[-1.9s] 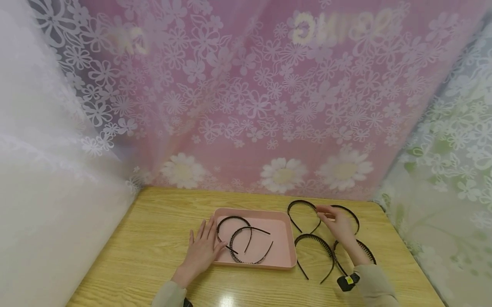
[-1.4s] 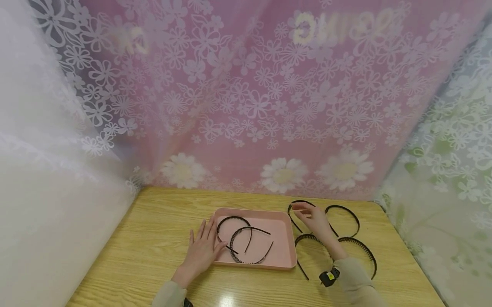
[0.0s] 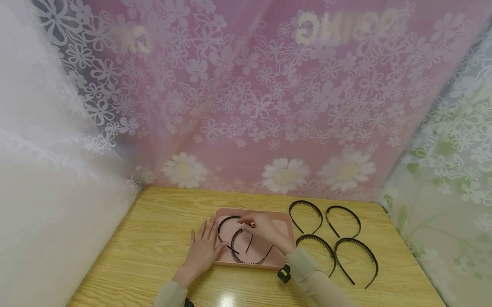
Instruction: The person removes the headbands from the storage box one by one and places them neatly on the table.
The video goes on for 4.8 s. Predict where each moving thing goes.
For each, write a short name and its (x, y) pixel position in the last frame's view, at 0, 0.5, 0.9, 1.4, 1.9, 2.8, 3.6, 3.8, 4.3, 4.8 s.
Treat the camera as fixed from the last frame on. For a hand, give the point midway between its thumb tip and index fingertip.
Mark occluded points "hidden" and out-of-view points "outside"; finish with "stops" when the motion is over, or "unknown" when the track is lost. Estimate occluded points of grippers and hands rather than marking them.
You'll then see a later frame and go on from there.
black toothed headband: (251, 246) (251, 246) (255, 246) (264, 247) (271, 246) (275, 237) (282, 237) (282, 237) (287, 239) (293, 242)
right hand: (245, 224) (239, 231) (242, 235) (253, 230) (266, 227) (281, 215) (292, 214) (294, 214) (299, 217) (305, 219)

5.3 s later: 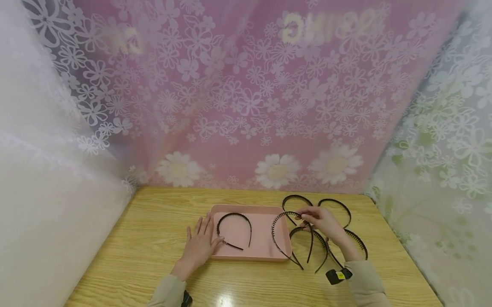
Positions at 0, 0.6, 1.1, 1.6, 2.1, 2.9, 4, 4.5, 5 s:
black toothed headband: (292, 235) (301, 243) (308, 258) (311, 272) (312, 279) (314, 285) stops
right hand: (303, 213) (313, 221) (321, 236) (326, 250) (329, 260) (331, 265) (329, 275) (334, 266) (327, 242)

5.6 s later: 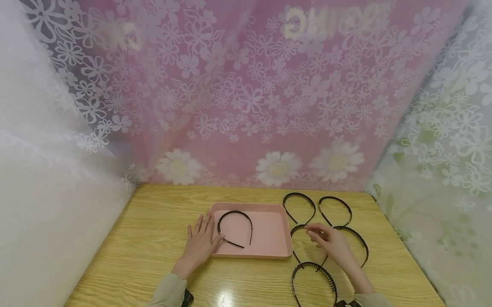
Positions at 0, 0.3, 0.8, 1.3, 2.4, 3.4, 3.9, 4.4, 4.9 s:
thin black headband: (235, 229) (235, 229) (235, 229) (235, 229) (228, 234) (236, 228) (247, 222) (254, 218) (265, 219)
right hand: (310, 229) (299, 223) (279, 213) (266, 209) (247, 220) (255, 214) (264, 208) (273, 205) (284, 206)

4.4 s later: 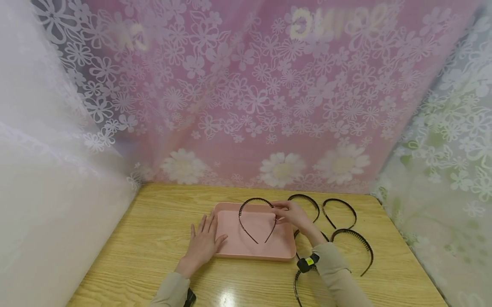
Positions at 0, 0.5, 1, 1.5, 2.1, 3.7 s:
thin black headband: (258, 219) (269, 220) (281, 219) (293, 223) (304, 228) (352, 266)
right hand: (277, 206) (288, 207) (302, 207) (313, 211) (325, 217) (372, 255)

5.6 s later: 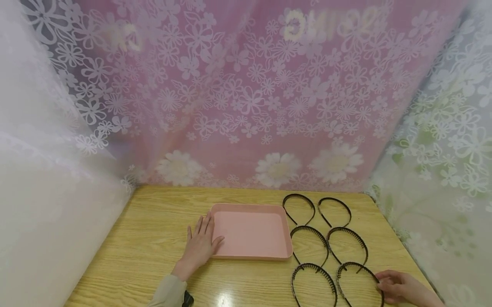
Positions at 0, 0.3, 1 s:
right hand: (380, 281) (382, 276) (359, 243)

